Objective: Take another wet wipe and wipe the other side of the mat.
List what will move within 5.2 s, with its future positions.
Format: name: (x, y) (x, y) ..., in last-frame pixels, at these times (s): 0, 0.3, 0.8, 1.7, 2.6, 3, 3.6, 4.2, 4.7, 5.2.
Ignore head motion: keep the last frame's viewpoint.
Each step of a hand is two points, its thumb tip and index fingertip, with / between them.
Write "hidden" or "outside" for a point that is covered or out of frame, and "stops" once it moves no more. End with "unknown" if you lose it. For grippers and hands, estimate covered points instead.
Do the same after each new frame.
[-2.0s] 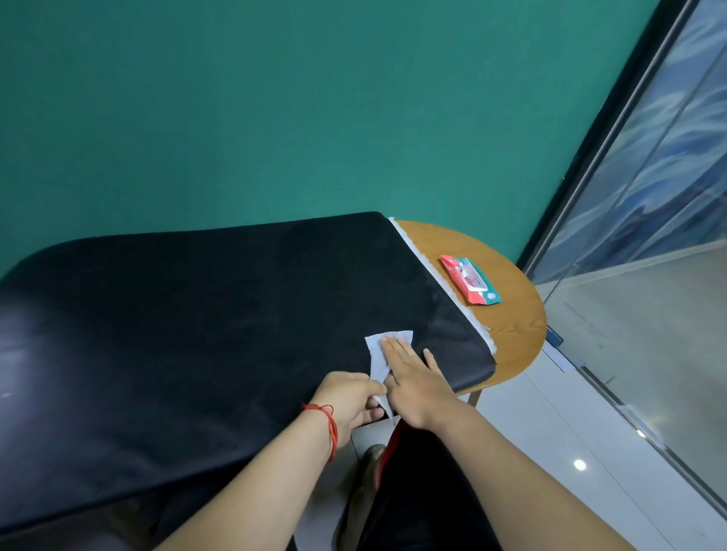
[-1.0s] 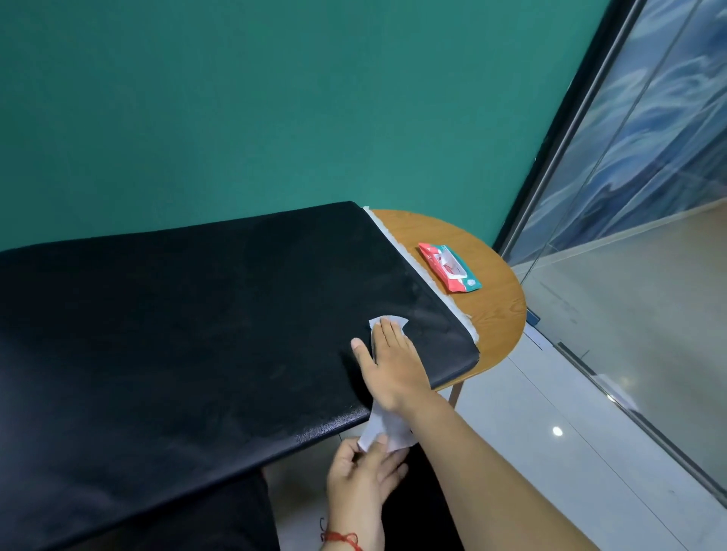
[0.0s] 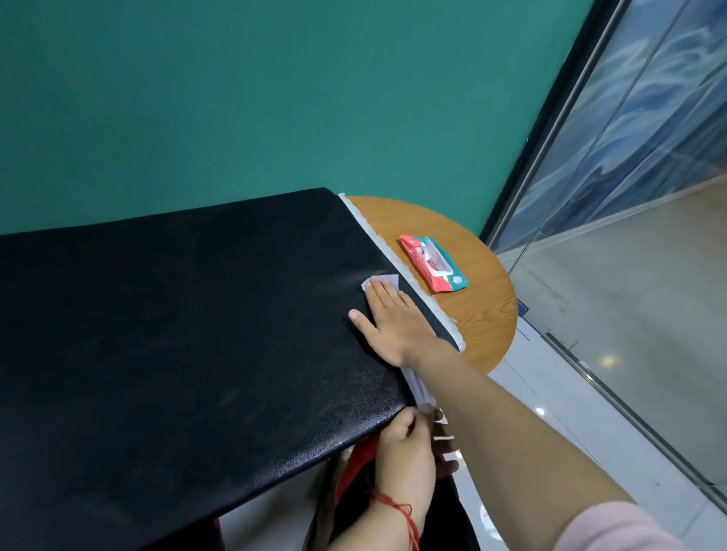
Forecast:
white wet wipe: (400, 335) (397, 304) (424, 329) (371, 399) (83, 525) (66, 480) (147, 374) (181, 307) (128, 403) (69, 542)
left hand: (430, 408)/(447, 425) (426, 369)/(444, 372) (449, 410)/(462, 425) (117, 386)/(125, 393) (50, 404)/(58, 384) outside/(27, 377) (8, 403)/(44, 375) (19, 416)/(50, 374) outside outside
right hand: (355, 311)/(372, 281) (354, 279)/(370, 254) (378, 304)/(389, 274) (331, 429)/(345, 365) outside/(47, 527) outside/(28, 481) (77, 398)/(80, 349) (118, 306)/(131, 274) (55, 447)/(55, 388) outside

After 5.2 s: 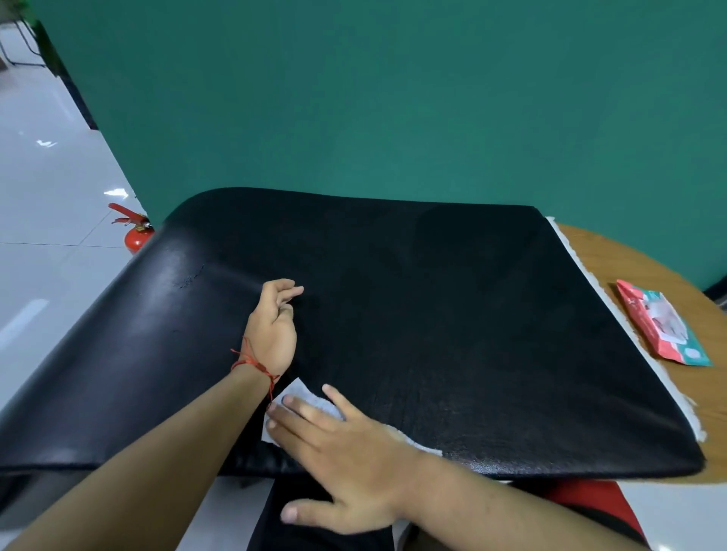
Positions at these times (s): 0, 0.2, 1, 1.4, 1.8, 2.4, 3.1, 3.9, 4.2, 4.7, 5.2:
white wet wipe: (335, 437) (328, 448) (370, 335) (364, 288) (363, 251) (358, 232) (440, 234) (407, 262) (374, 287) (357, 356) (356, 410)
left hand: (281, 311)/(293, 288) (281, 309)/(292, 288) (291, 312)/(304, 288) (310, 308)/(312, 288) (314, 308)/(315, 291) (318, 303)/(315, 299) (318, 269)/(316, 254) (313, 268)/(314, 256) (310, 266)/(315, 255) (292, 261)/(306, 251) (294, 277)/(313, 269)
right hand: (287, 504)/(280, 415) (268, 509)/(270, 418) (323, 326)/(320, 294) (325, 272)/(324, 249) (329, 231)/(333, 216) (330, 206)/(344, 194) (414, 206)/(430, 199) (373, 237)/(384, 221) (335, 266)/(346, 244) (307, 352)/(308, 307) (327, 442)/(323, 379)

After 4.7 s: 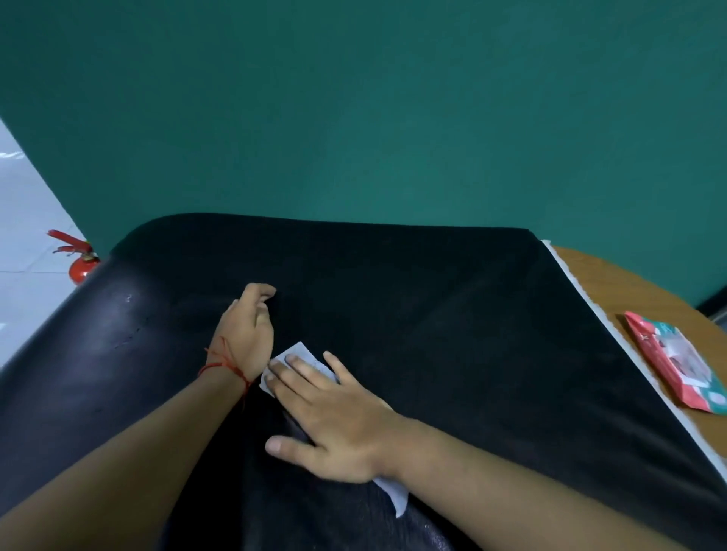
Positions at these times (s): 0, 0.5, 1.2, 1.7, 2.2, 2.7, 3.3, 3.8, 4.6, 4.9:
white wet wipe: (338, 423) (337, 501) (501, 406) (507, 416) (507, 416) (507, 416) (513, 414) (335, 443) outside outside
pink and teal wet wipes pack: (679, 361) (679, 361) (679, 361) (679, 361) (650, 318) (378, 230) (343, 274) stops
black leather mat: (307, 352) (307, 352) (307, 352) (307, 352) (307, 352) (307, 352) (307, 352) (307, 352) (259, 349) (255, 319)
left hand: (257, 307)/(274, 293) (260, 326)/(284, 315) (282, 378)/(278, 346) (284, 381)/(278, 350) (285, 380)/(280, 352) (289, 380)/(284, 350) (280, 394)/(291, 376) (225, 453)/(240, 434) outside/(90, 533) outside/(11, 492)
right hand: (272, 437)/(276, 370) outside/(292, 477) (469, 374)/(470, 344) (621, 351)/(605, 339) (695, 359)/(676, 336) (419, 253)/(397, 235) (535, 426)/(533, 411) (338, 380)/(327, 381) outside/(312, 510) (424, 536)/(347, 462)

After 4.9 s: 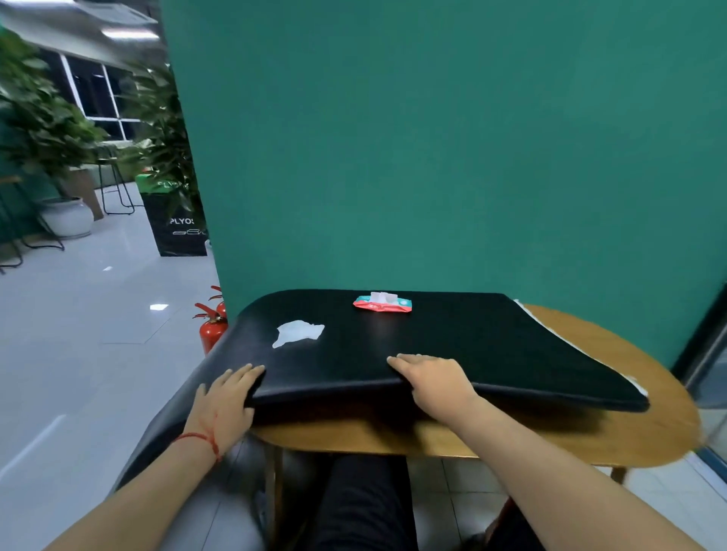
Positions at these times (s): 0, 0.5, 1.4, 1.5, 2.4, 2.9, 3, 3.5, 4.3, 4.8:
white wet wipe: (298, 333) (298, 333) (298, 333) (298, 333) (466, 329) (446, 310) (443, 310) (432, 306) (450, 294) (443, 311)
pink and teal wet wipes pack: (383, 302) (383, 302) (383, 302) (383, 302) (511, 301) (498, 300) (463, 287) (353, 305) stops
black leather mat: (329, 341) (345, 330) (359, 359) (378, 356) stops
left hand: (251, 408)/(261, 366) (323, 382)/(341, 346) (482, 442)/(473, 399) (497, 451)/(474, 409) (460, 345)/(454, 342) (446, 329)/(444, 329) (443, 331)/(442, 325) (430, 332)/(433, 303) (439, 326)/(442, 319) (434, 329)/(434, 324)
right hand: (417, 378)/(387, 351) (527, 378)/(484, 343) (636, 442)/(593, 418) (607, 420)/(579, 403) (487, 312)/(486, 311) (481, 301)/(484, 311) (459, 292)/(462, 297) (440, 301)/(438, 294) (484, 298)/(497, 302) (466, 321)/(464, 315)

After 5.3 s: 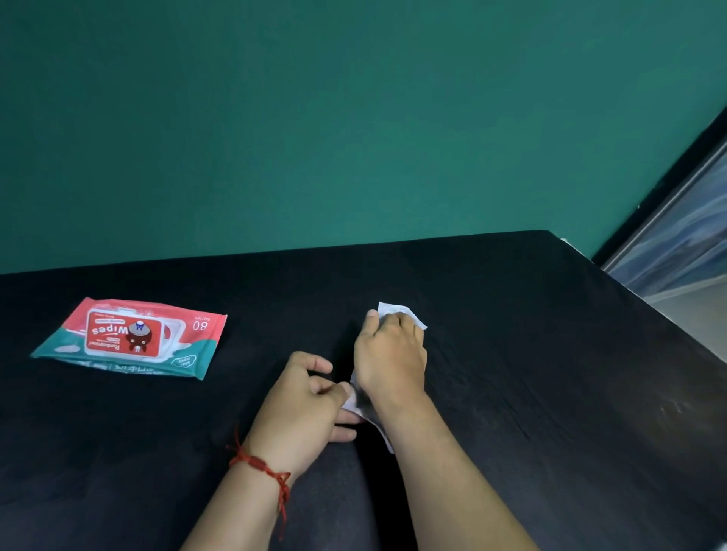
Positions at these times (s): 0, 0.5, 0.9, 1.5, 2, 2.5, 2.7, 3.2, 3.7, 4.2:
white wet wipe: (384, 366) (384, 341) (398, 296) (390, 279) (320, 294) (260, 287) (290, 296) (409, 285) (314, 292) (264, 306)
left hand: (345, 386)/(334, 367) (335, 401)/(333, 385) (340, 368)/(336, 356) (356, 361)/(360, 365) (295, 339)/(307, 329) (277, 327)/(290, 315) (271, 325)/(283, 314) (268, 320)/(284, 312) (262, 317)/(286, 307) (237, 317)/(271, 306)
right hand: (375, 314)/(383, 323) (347, 312)/(387, 294) (363, 273)/(395, 255) (349, 258)/(378, 241) (270, 280)/(298, 249) (210, 294)/(235, 260) (244, 282)/(271, 251) (371, 267)/(394, 247) (261, 278)/(297, 251) (233, 312)/(241, 277)

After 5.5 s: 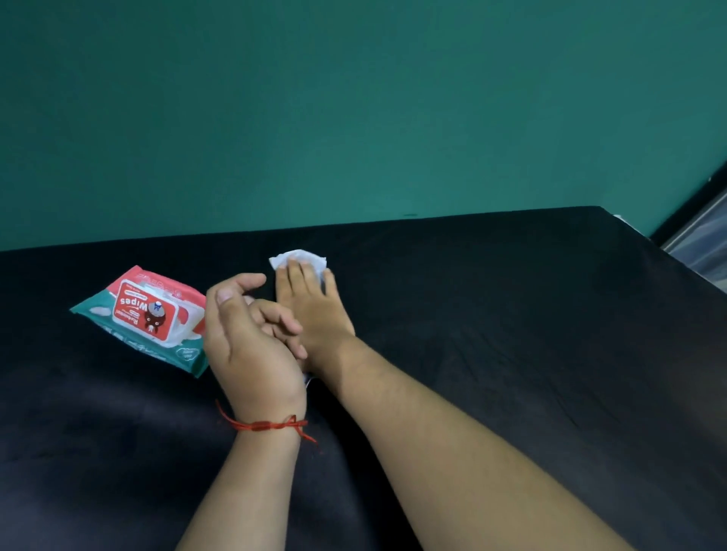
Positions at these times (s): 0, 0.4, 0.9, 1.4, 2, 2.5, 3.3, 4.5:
white wet wipe: (306, 304) (392, 365) (582, 388) (454, 366) (321, 446) (495, 461) (443, 423) (651, 537)
left hand: (226, 295)/(264, 284) (254, 301)/(289, 298) (209, 458)/(218, 437) (213, 456)/(212, 431) (200, 458)/(207, 437) (200, 455)/(207, 434) (207, 449)/(207, 435) (194, 451)/(205, 432)
right hand: (266, 324)/(287, 265) (345, 345)/(359, 299) (540, 385)/(546, 329) (399, 342)/(433, 303) (239, 447)/(288, 362) (436, 437)/(447, 368) (379, 403)/(413, 343) (587, 509)/(580, 425)

